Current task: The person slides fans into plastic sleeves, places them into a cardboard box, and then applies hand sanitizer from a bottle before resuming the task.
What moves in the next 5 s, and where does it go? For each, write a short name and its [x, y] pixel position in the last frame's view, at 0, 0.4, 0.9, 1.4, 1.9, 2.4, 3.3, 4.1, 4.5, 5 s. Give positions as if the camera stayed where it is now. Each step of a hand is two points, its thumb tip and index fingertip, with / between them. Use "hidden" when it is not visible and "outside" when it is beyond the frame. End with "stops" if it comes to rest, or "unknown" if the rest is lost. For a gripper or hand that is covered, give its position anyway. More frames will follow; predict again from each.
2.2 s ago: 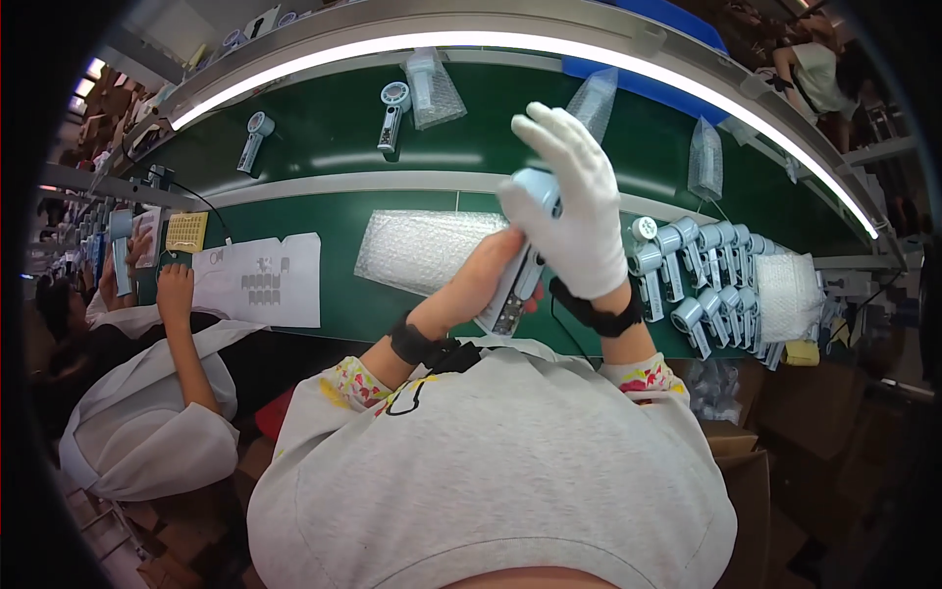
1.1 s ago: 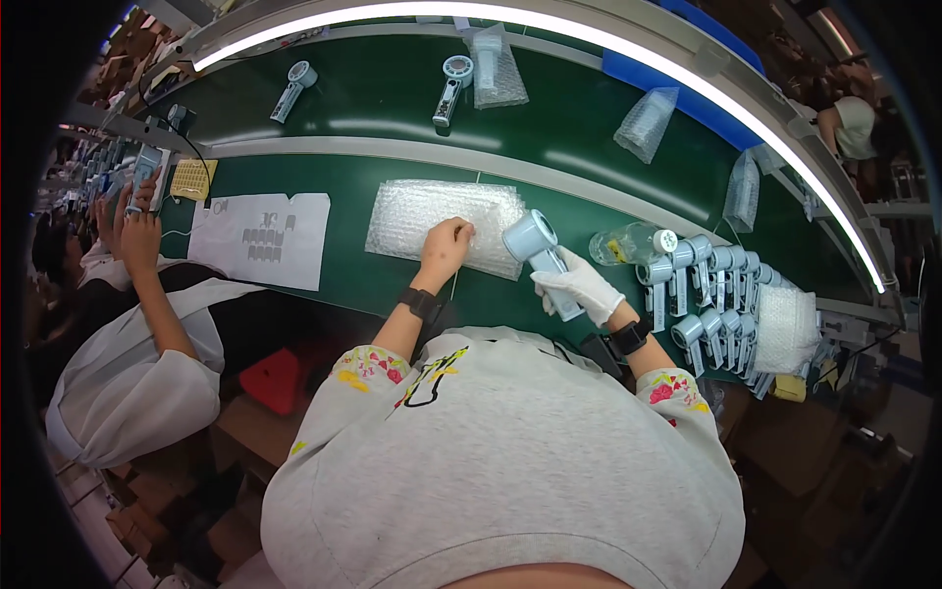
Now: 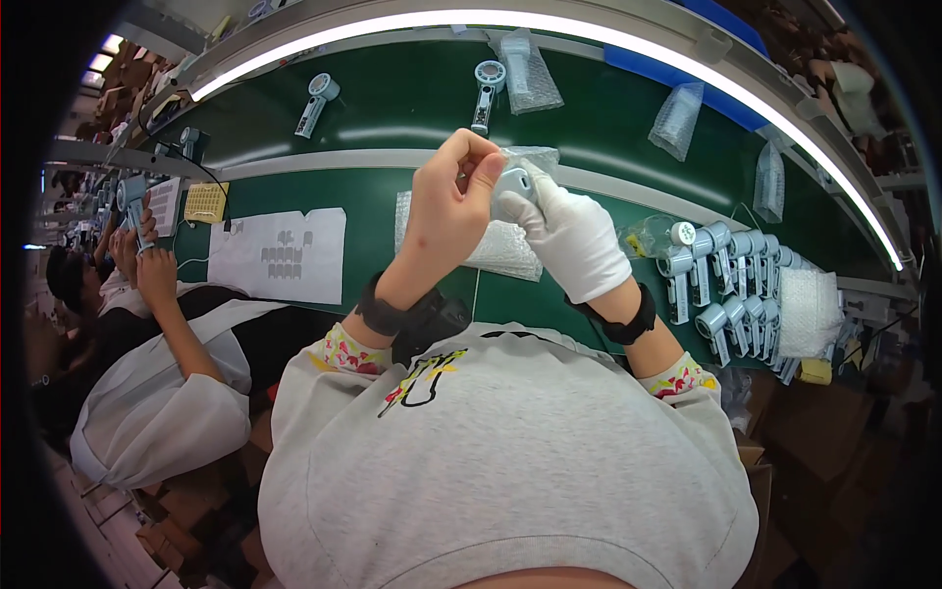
light blue handheld fan: [512, 188] [440, 53] [659, 112] stops
light blue handheld fan: [487, 93] [487, 93] [496, 115] [549, 178] [615, 239] [596, 261] [540, 236] [505, 187] [466, 63] [565, 76]
light blue handheld fan: [316, 103] [316, 103] [316, 103] [316, 103] [316, 103] [316, 103] [316, 103] [316, 103] [388, 93] [425, 91]
bubble wrap sleeve: [524, 171] [444, 55] [660, 117] stops
bubble wrap sleeve: hidden hidden hidden [461, 223] [461, 223] [471, 231] [455, 224] [485, 173] [467, 68] [563, 80]
left hand: [499, 160]/[496, 166] [409, 50]/[406, 49] [502, 123]/[488, 120] [543, 235]/[530, 213] [520, 222]/[511, 222] [506, 226]/[499, 229] [496, 226]/[490, 227] [467, 179]/[471, 185] [455, 61]/[453, 60] [427, 127]/[413, 127]
right hand: [517, 197]/[524, 163] [543, 226]/[547, 204] [534, 250]/[541, 229] [553, 211]/[541, 192] [615, 259]/[582, 232] [577, 294]/[583, 262] [527, 262]/[530, 232] [552, 185]/[507, 188] [622, 230]/[591, 217] [608, 238]/[590, 230]

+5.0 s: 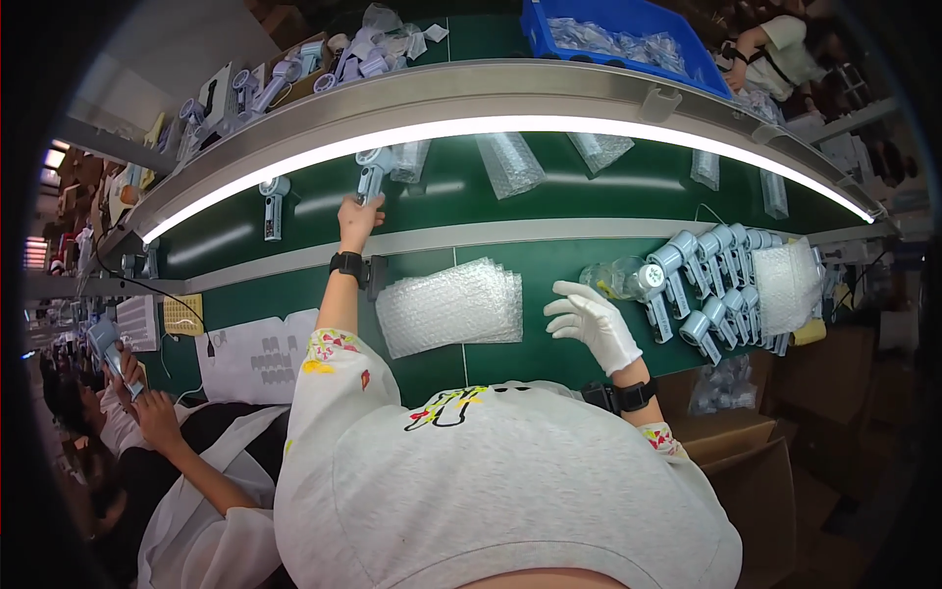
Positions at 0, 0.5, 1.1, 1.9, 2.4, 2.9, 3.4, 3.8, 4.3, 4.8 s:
light blue handheld fan: [371, 174] [525, 359] [584, 367] [505, 308] [510, 332] [416, 259] [429, 173] stops
light blue handheld fan: [274, 206] [274, 206] [274, 206] [274, 206] [274, 206] [274, 206] [274, 206] [391, 197] [487, 397] [569, 297]
bubble wrap sleeve: [449, 306] [449, 306] [449, 306] [441, 304] [454, 285] [408, 241] [429, 177] stops
left hand: [381, 198]/[367, 199] [499, 337]/[496, 306] [541, 349]/[529, 302] [463, 288]/[466, 292] [468, 315]/[468, 315] [371, 147]/[370, 145] [358, 187]/[330, 182] [397, 229]/[389, 230] [474, 329]/[449, 296] [504, 307]/[478, 281]
right hand: [581, 295]/[562, 285] [488, 263]/[507, 203] [552, 245]/[515, 246] [499, 311]/[501, 286] [488, 305]/[484, 304] [588, 281]/[533, 270] [606, 284]/[569, 270] [513, 309]/[503, 276] [471, 304]/[450, 244] [560, 231]/[531, 236]

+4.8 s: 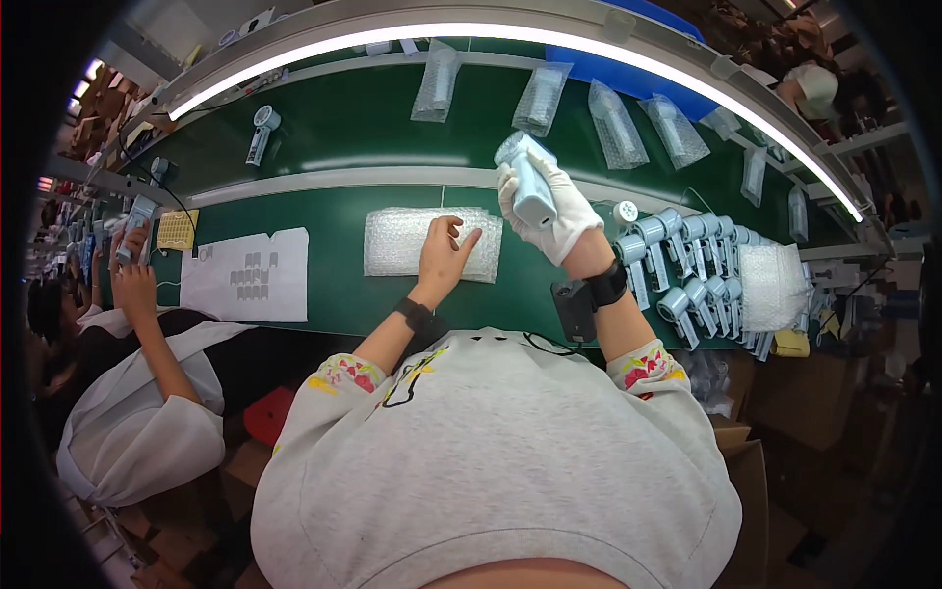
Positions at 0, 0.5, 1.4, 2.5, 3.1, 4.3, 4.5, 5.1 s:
light blue handheld fan: [527, 177] [475, 240] [446, 209] [410, 61] [439, 92] stops
light blue handheld fan: [262, 134] [262, 134] [262, 134] [262, 134] [375, 119] [521, 180] [524, 185] [470, 242]
bubble wrap sleeve: [418, 243] [414, 244] [398, 182] [413, 72] [475, 100] stops
left hand: [479, 241]/[459, 215] [448, 233]/[454, 239] [444, 231]/[445, 227] [412, 120]/[404, 111] [387, 171]/[371, 159] [469, 230]/[450, 221] [473, 252]/[454, 248] [439, 238]/[438, 237]
right hand: [533, 152]/[508, 160] [476, 254]/[480, 253] [448, 227]/[454, 241] [550, 222]/[530, 220] [473, 209]/[481, 189] [533, 145]/[505, 154] [525, 171]/[507, 176] [474, 269]/[482, 251]

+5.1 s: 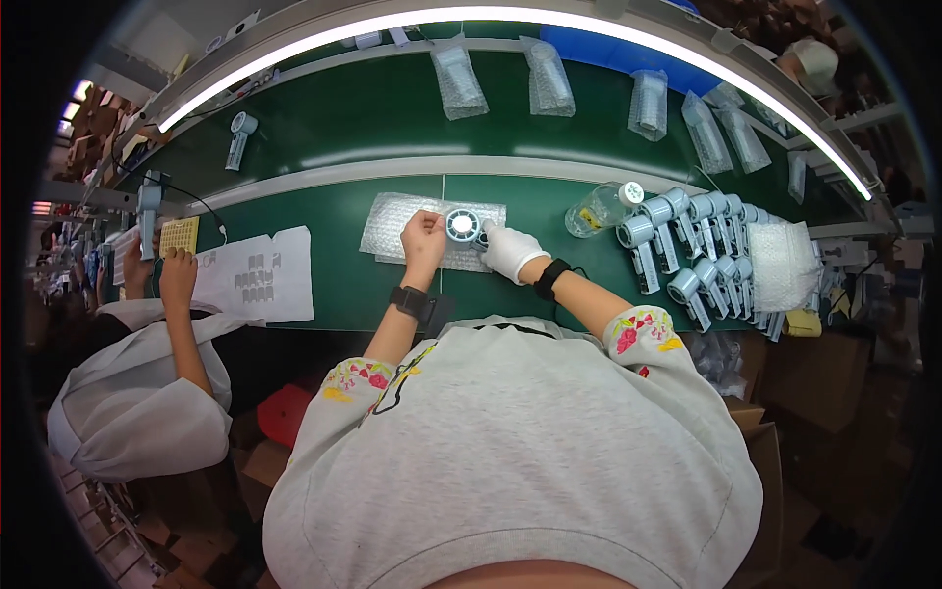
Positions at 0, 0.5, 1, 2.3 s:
light blue handheld fan: [475, 230] [470, 190] [371, 73] [606, 111]
bubble wrap sleeve: [419, 227] [438, 172] [373, 78] [606, 113]
stack of bubble wrap sleeves: [439, 239] [439, 239] [439, 239] [498, 246]
left hand: [444, 226]/[444, 225] [428, 211]/[426, 214] [348, 55]/[345, 52] [475, 232]/[464, 207]
right hand: [482, 256]/[489, 237] [475, 179]/[448, 198] [566, 232]/[537, 225] [664, 325]/[657, 314]

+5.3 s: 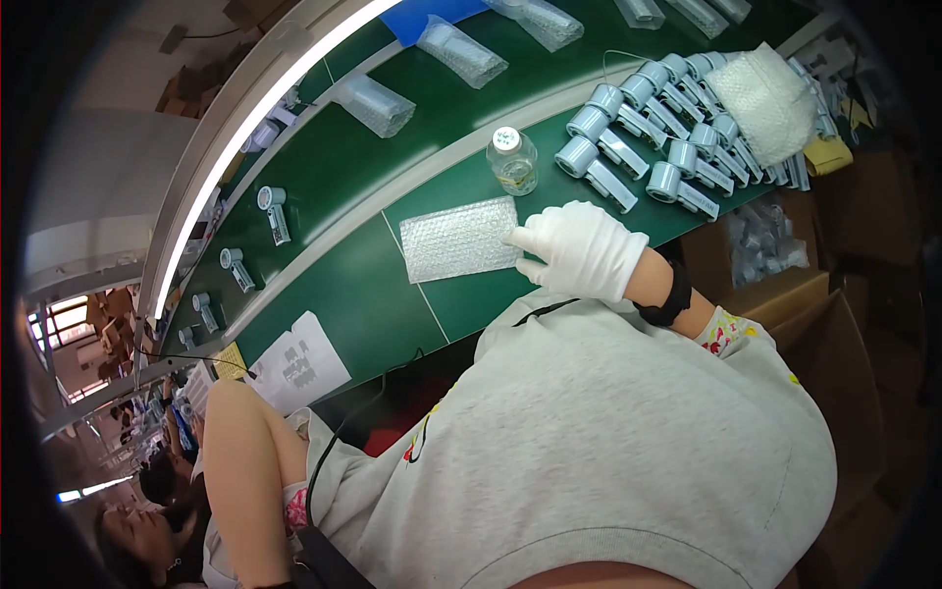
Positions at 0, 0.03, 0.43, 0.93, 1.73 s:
large open cardboard box: [839, 383] [839, 383] [839, 383] [839, 383] [805, 451]
left hand: outside outside outside [247, 567]/outside [741, 334]/[736, 332]
right hand: [530, 264]/[530, 246] [533, 263]/[529, 243] [557, 291]/[554, 268] [594, 254]/[600, 239] [762, 564]/[770, 559]

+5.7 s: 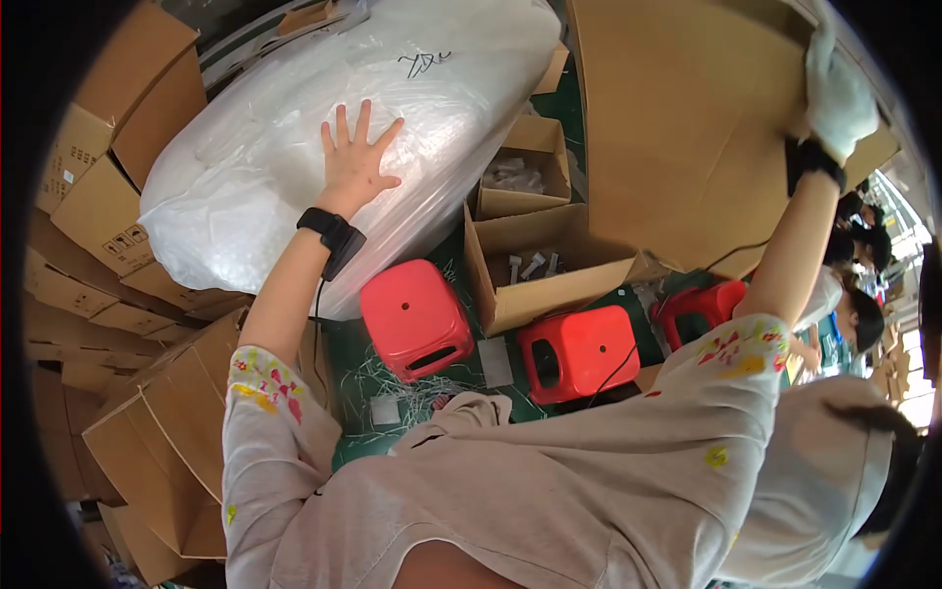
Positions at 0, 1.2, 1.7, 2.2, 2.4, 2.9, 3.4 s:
large open cardboard box: hidden [596, 174] [557, 182] [366, 219] [366, 219] hidden hidden
large open cardboard box with tape: [169, 442] [169, 442] [169, 442] [169, 442] [192, 426] [183, 439] [219, 504]
left hand: [394, 184]/[402, 122] [413, 189]/[424, 148] [295, 259]/[289, 237] [263, 511]/[262, 539] [261, 515]/[267, 518] [220, 556]/[215, 550] unknown

